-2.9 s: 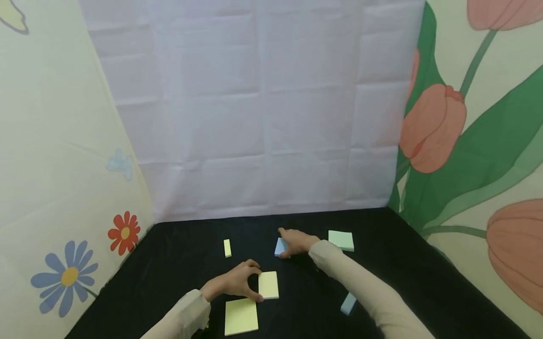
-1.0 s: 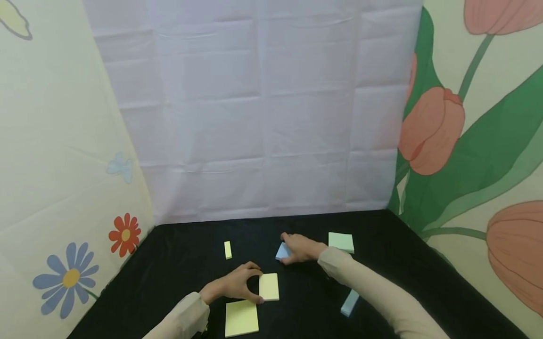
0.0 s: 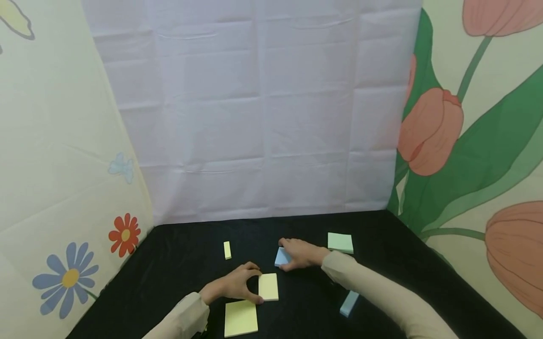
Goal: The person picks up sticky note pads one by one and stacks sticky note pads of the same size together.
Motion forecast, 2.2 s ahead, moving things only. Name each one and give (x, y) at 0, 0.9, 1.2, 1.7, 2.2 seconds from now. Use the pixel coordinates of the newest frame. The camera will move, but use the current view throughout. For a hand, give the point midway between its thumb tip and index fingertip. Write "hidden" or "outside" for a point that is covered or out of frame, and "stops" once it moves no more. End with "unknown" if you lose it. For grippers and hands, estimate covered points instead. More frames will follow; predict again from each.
medium blue sticky note pad: (283, 257) (284, 260) (284, 262) (279, 268) (278, 270)
right hand: (291, 257) (291, 261) (290, 263) (284, 269) (283, 271)

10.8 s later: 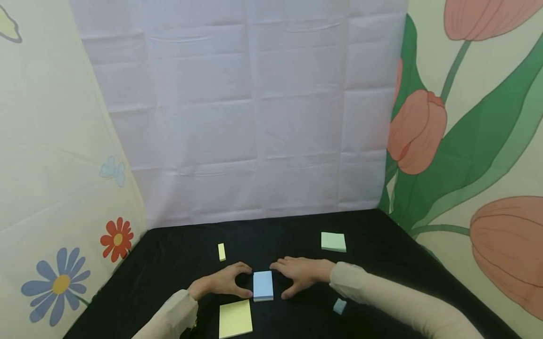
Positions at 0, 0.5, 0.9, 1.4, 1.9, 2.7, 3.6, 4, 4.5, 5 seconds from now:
left hand: (264, 285) (263, 282) (262, 280) (263, 276) (261, 270) (255, 263) (249, 259) (246, 256) (242, 257) (240, 256)
right hand: (286, 283) (290, 282) (294, 283) (296, 285) (301, 287) (310, 291) (325, 296) (333, 295) (339, 298) (341, 299)

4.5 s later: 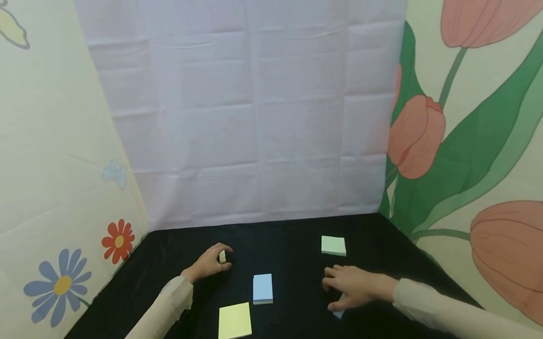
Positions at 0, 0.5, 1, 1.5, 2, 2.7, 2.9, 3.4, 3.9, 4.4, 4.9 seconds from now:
right hand: (339, 301) (341, 302) (346, 306) (347, 309) (349, 311) stops

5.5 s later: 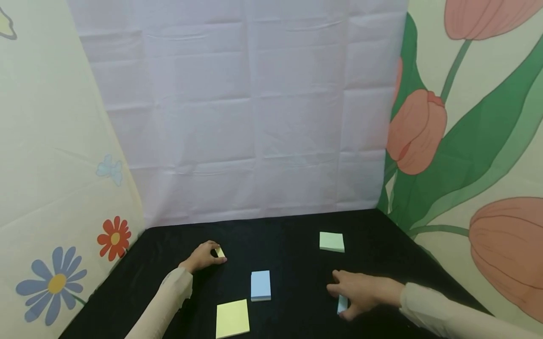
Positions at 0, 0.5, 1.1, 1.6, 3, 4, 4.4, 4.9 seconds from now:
narrow blue sticky note pad: (343, 304) (343, 304) (342, 304) (337, 301) (317, 298) (305, 294) (299, 291) (296, 290)
right hand: (349, 309) (349, 310) (350, 309) (343, 305) (324, 303) (312, 300) (305, 295) (303, 294)

